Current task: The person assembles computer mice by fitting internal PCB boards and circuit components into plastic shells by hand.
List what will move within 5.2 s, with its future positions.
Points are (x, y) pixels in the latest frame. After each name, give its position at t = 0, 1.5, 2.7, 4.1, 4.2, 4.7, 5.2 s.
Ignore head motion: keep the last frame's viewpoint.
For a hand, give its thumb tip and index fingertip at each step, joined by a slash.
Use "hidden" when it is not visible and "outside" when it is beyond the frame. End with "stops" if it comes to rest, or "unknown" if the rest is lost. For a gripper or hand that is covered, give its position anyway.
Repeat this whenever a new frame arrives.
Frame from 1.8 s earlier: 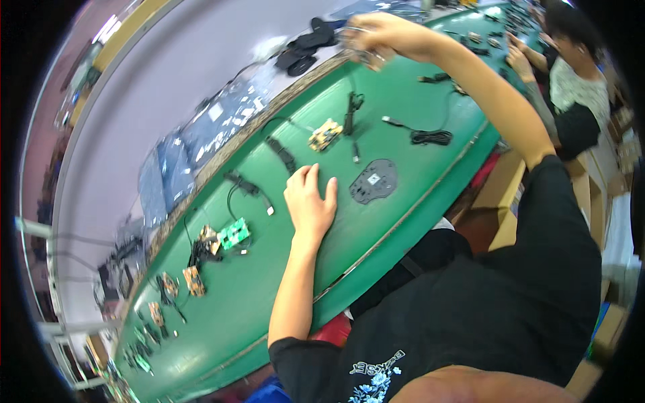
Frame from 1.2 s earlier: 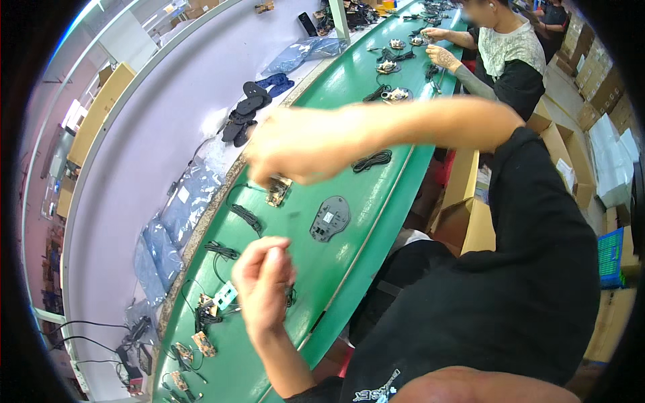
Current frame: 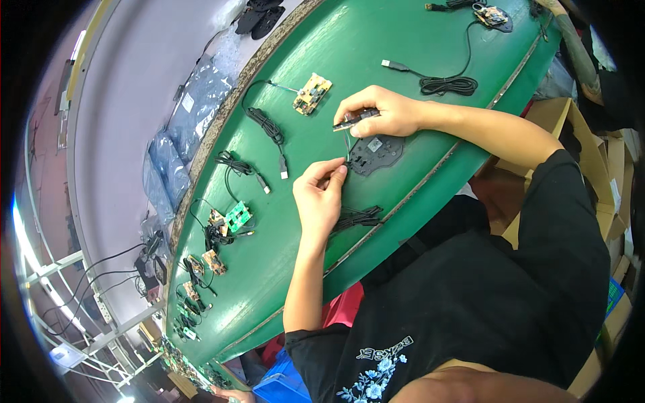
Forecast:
mouse circuit board with USB cable: (356, 120) (379, 120) (363, 127) (385, 143) (385, 142) (373, 155) (374, 147)
left hand: (344, 167)/(343, 159) (365, 176)/(365, 159) (365, 162)/(353, 157) (384, 165)/(369, 144) (383, 165)/(369, 143) (370, 174)/(355, 152) (373, 169)/(357, 146)
right hand: (354, 136)/(340, 126) (368, 138)/(361, 124) (370, 142)/(356, 119) (405, 138)/(388, 124) (405, 134)/(388, 121) (395, 151)/(380, 137) (387, 143)/(385, 133)

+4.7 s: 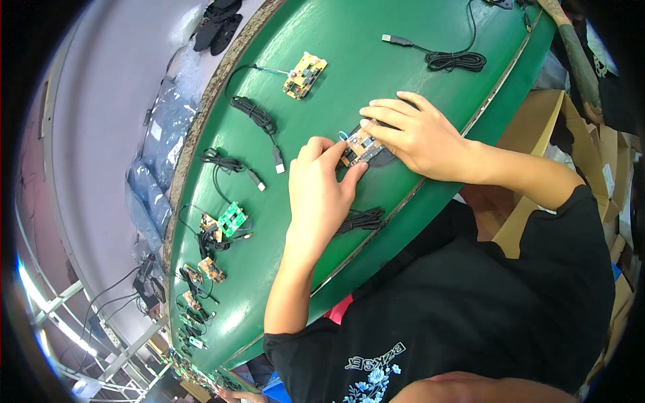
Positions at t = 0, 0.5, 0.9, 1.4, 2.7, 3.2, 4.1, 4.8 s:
mouse circuit board with USB cable: (362, 146) (363, 136) (361, 140) (383, 119) outside stops
black mouse bottom shell: (379, 155) (379, 155) (379, 144) (403, 119) outside stops
black mouse bottom shell: hidden hidden hidden hidden hidden hidden (315, 250) (323, 227)
left hand: (360, 166)/(342, 144) (363, 160)/(344, 138) (357, 164)/(339, 141) (379, 144)/(361, 121) (301, 228)/(292, 216) (305, 244)/(291, 231) (333, 250)/(315, 231) (340, 232)/(321, 210)
right hand: (385, 140)/(369, 126) (376, 131)/(373, 122) (419, 57)/(413, 28) outside outside (219, 5)/(215, 3) (201, 97)/(207, 90) (264, 166)/(260, 158)

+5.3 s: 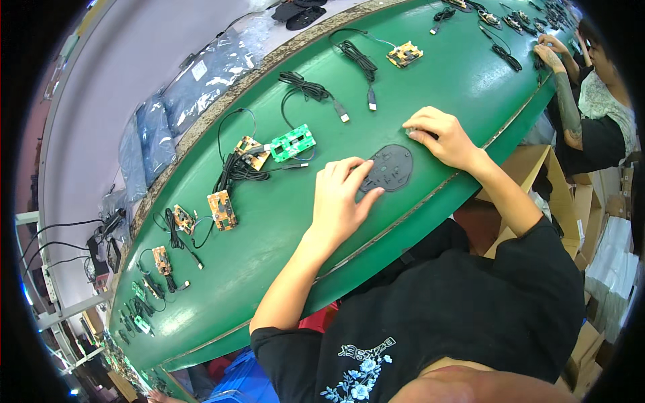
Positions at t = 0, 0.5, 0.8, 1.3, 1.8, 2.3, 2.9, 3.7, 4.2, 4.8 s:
mouse circuit board with USB cable: (404, 54) (404, 54) (404, 54) (424, 10) hidden (386, 136) (385, 141) (377, 138) (353, 148) (380, 171)
small clear sensor lens: (409, 131) (378, 171) (386, 167) (386, 167) (386, 167) (386, 167) (386, 167) (386, 167) (386, 167) hidden
left hand: (377, 193)/(370, 164) (372, 194)/(362, 161) (374, 195)/(358, 157) (325, 161)/(305, 138) (132, 192)/(155, 92) (347, 183)/(341, 173) (349, 189)/(352, 180) (356, 177)/(355, 170) (360, 182)/(363, 165) (359, 186)/(364, 164)
right hand: (410, 133)/(409, 129) (386, 174)/(384, 168) (391, 157)/(382, 144) outside/(405, 2) (106, 291)/(112, 94) (374, 149)/(366, 144) (373, 157)/(366, 149) (366, 151)/(369, 142) (357, 161)/(353, 148) (395, 183)/(386, 170)

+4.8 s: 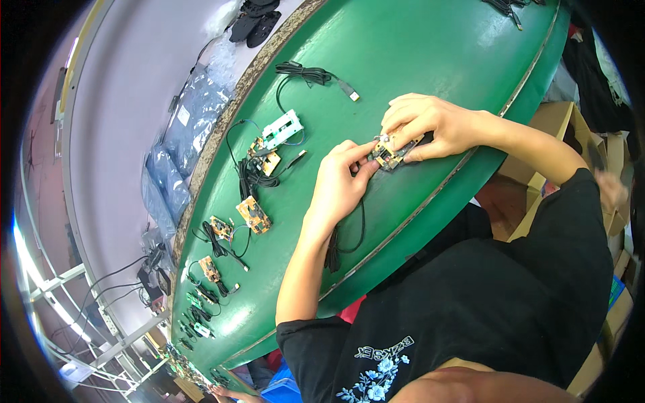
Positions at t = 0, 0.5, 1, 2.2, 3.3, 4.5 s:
mouse circuit board with USB cable: (393, 150) (392, 151) (390, 150) (406, 145) (404, 151) (402, 153)
black mouse bottom shell: (415, 144) (415, 144) (415, 144) (415, 144) (415, 144) (412, 169)
left hand: (376, 166)/(378, 143) (382, 167)/(380, 143) (393, 166)/(375, 144) (398, 171)/(387, 148) (406, 173)/(388, 146) (403, 169)/(392, 148)
right hand: (411, 158)/(399, 147) (412, 158)/(399, 147) (411, 155)/(396, 148) (425, 147)/(411, 136) (416, 138)/(412, 130) (405, 169)/(399, 134)

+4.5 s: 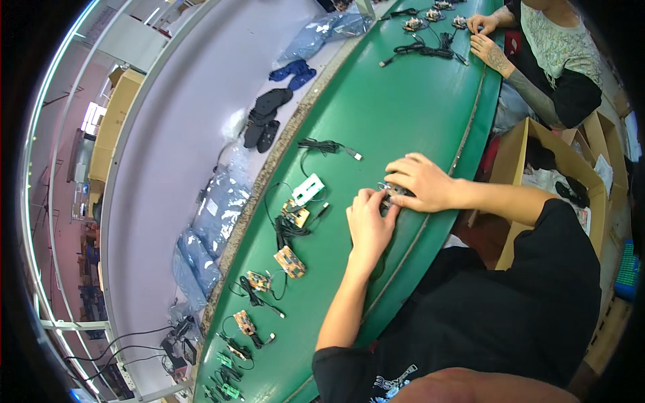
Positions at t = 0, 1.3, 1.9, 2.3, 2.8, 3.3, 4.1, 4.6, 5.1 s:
mouse circuit board with USB cable: (391, 192) (394, 51) stops
black mouse bottom shell: (399, 197) (401, 52) stops
black mouse bottom shell: hidden (253, 100) (334, 232) (352, 252) (367, 267) (369, 268) (358, 270) (346, 270) (347, 268)
small clear sensor lens: hidden hidden hidden hidden (359, 213) (356, 233) (350, 266) stops
left hand: (395, 205)/(384, 192) (347, 258)/(334, 247) (378, 257)/(359, 247) (371, 256)/(348, 248) (367, 273)/(365, 258) (365, 273)/(361, 259) (361, 278)/(347, 269) (354, 277)/(332, 262) (361, 277)/(342, 260)
right hand: (396, 203)/(386, 180) (267, 105)/(260, 93) (253, 184)/(249, 173) (251, 161)/(252, 155) (373, 209)/(365, 210) (389, 158)/(389, 152) (354, 251)/(356, 252) (305, 233)/(310, 237) (272, 177)/(260, 160)

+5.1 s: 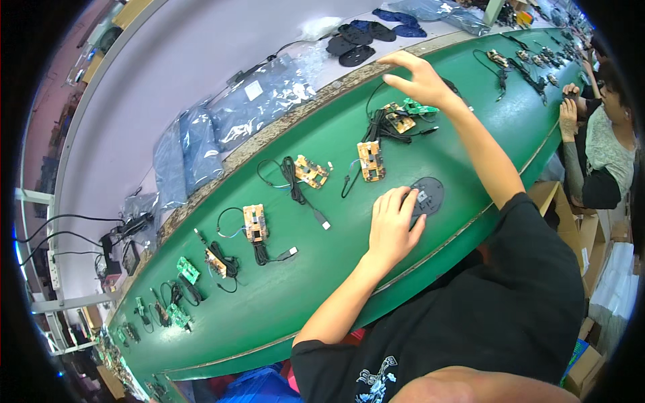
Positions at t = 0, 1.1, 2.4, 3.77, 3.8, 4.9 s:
mouse circuit board with USB cable: (420, 107) hidden (416, 171) (416, 173) (418, 173) (416, 202)
left hand: (422, 217)/(416, 190) (379, 186)/(341, 155) (389, 215)/(384, 211) (400, 212)/(401, 205) (402, 212)/(403, 205) (398, 216)/(399, 196)

